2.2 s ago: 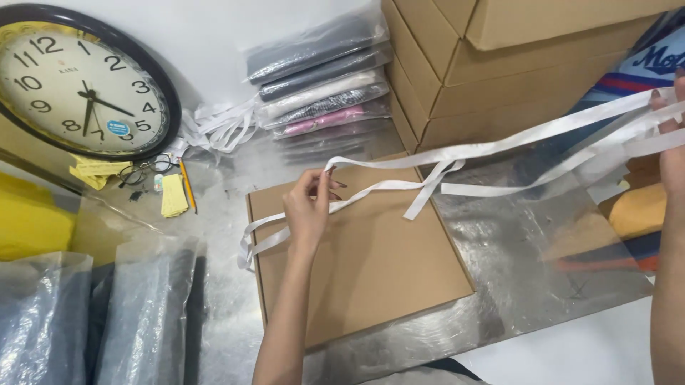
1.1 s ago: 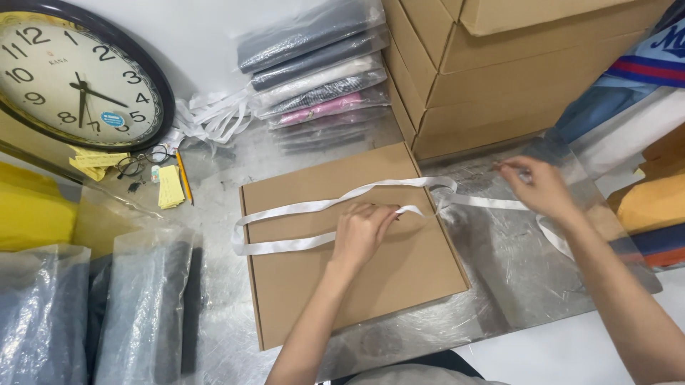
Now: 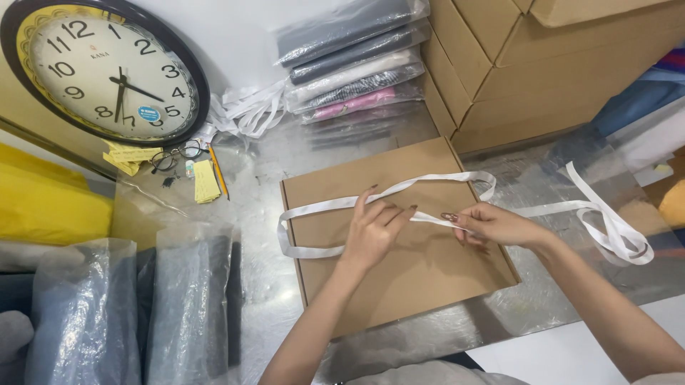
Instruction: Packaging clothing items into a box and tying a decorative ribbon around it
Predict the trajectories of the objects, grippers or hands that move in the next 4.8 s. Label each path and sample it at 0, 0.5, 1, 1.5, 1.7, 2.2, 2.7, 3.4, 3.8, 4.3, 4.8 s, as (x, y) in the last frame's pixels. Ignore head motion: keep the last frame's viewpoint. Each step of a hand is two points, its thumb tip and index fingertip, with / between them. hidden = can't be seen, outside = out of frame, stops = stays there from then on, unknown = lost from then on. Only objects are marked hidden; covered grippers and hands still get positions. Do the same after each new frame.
long white ribbon: (420, 217) (409, 212) (402, 222) (402, 231) (396, 232) (396, 238) (390, 239) (375, 238) (383, 245) (367, 238) (384, 233)
left hand: (407, 214)/(411, 212) (396, 202)/(403, 202) (388, 217)/(391, 215) (383, 231)/(390, 203) (377, 200)/(379, 178) (383, 200)/(373, 185) (275, 173)/(280, 180) (275, 240)/(267, 249) (367, 232)/(373, 244) (306, 256)/(302, 261) (301, 248)/(279, 267)
right hand: (451, 220)/(459, 245) (487, 205)/(487, 210) (413, 229)/(410, 229) (409, 243)/(411, 240) (404, 251)/(406, 247) (403, 252)/(404, 249) (403, 253)/(404, 250) (396, 252)/(395, 249) (406, 250)/(401, 249) (404, 232)/(402, 230) (460, 213)/(472, 217)

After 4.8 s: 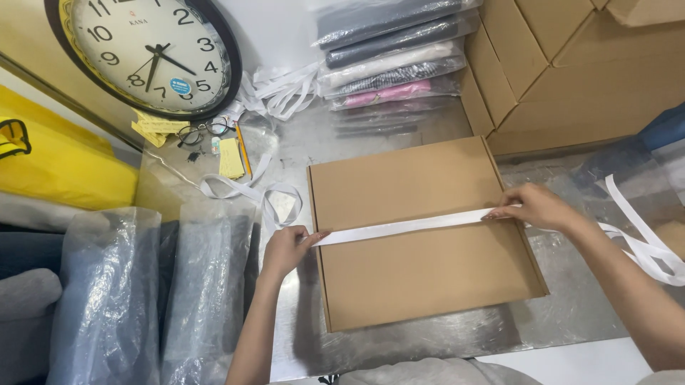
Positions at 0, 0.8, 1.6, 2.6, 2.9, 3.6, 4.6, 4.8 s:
flat brown cardboard box: (421, 231) (421, 231) (422, 232) (419, 225) (406, 207) (399, 131) (444, 210) (461, 261)
long white ribbon: (409, 226) (417, 222) (419, 222) (412, 213) (407, 202) (398, 155) (255, 181) (262, 187)
left hand: (322, 232)/(299, 249) (310, 231)/(306, 249) (310, 230)/(309, 252) (313, 225)/(322, 235) (297, 208)/(305, 213) (274, 146)/(283, 146) (286, 213)/(295, 204) (284, 244)/(300, 234)
right hand: (490, 213)/(502, 218) (514, 202)/(518, 208) (516, 207)/(514, 216) (504, 192)/(499, 202) (501, 182)/(496, 190) (493, 124)/(492, 118) (531, 192)/(534, 186) (547, 231)/(551, 224)

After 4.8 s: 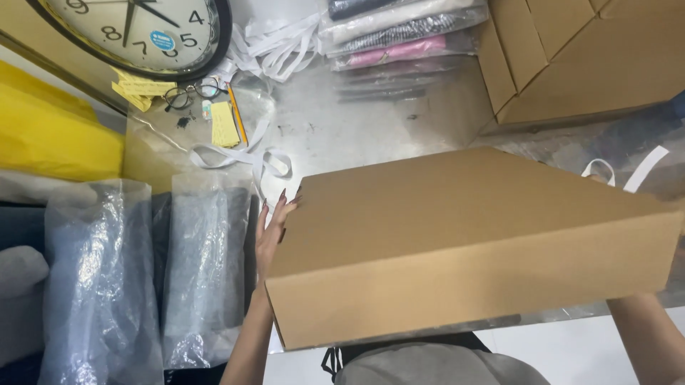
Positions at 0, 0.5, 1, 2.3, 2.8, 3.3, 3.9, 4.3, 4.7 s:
flat brown cardboard box: (471, 241) (429, 251) (426, 217) stops
long white ribbon: (257, 160) (553, 208) (542, 189) (550, 187) (546, 190) (542, 190) (539, 193) (550, 185) (364, 180)
left hand: (284, 227)/(300, 214) (297, 277)/(296, 284) (305, 237)/(301, 246) (271, 238)/(263, 238) (290, 234)/(304, 269) (293, 248)/(308, 251) (284, 227)/(280, 226) (265, 207)/(276, 195) (362, 191)/(370, 179)
right hand: (562, 209)/(567, 201) (536, 225)/(542, 231) (534, 204)/(538, 211) (562, 177)/(568, 198) (538, 178)/(541, 212) (543, 180)/(546, 205) (551, 178)/(543, 183) (568, 159)/(556, 163) (528, 153)/(510, 159)

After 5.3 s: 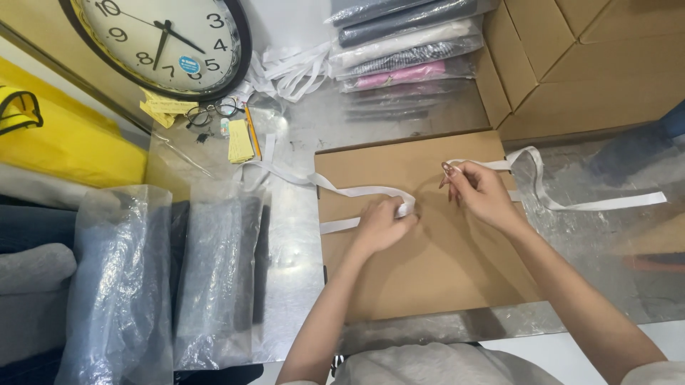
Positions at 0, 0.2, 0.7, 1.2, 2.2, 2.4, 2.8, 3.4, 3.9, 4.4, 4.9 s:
long white ribbon: (405, 203) (399, 205) (401, 190) (416, 186) (385, 191) (391, 192) (392, 194) (414, 196) (422, 198) (416, 203) (416, 205)
left hand: (416, 216)/(406, 218) (411, 212)/(410, 221) (411, 210)/(413, 201) (408, 169)/(400, 189) (417, 191)/(417, 203) (416, 192)/(418, 207) (417, 192)/(421, 204) (410, 190)/(417, 199) (418, 189)/(421, 207) (420, 199)/(424, 209) (404, 208)/(403, 219)
right hand: (449, 170)/(444, 181) (443, 171)/(438, 182) (398, 160)/(404, 180) (319, 186)/(322, 191) (355, 144)/(351, 163) (389, 159)/(381, 184) (427, 169)/(433, 184) (588, 163)/(586, 158) (568, 181)/(582, 146) (423, 179)/(425, 202) (439, 192)/(447, 195)

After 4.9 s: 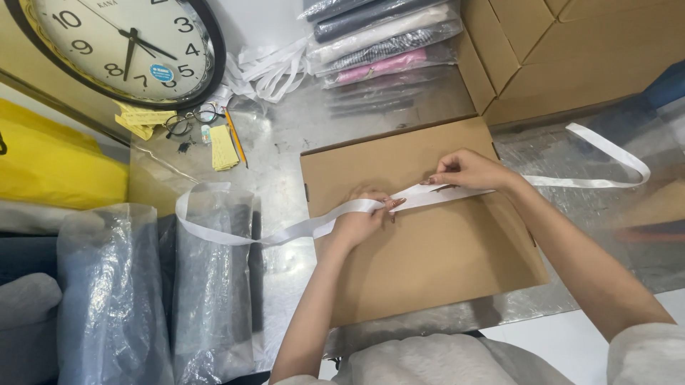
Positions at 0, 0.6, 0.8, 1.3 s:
left hand: (395, 202)/(395, 213) (386, 186)/(381, 207) (381, 175)/(378, 198) (391, 159)/(381, 167)
right hand: (429, 182)/(438, 185) (451, 190)/(460, 192) (469, 208)/(480, 212) (470, 260)/(471, 276)

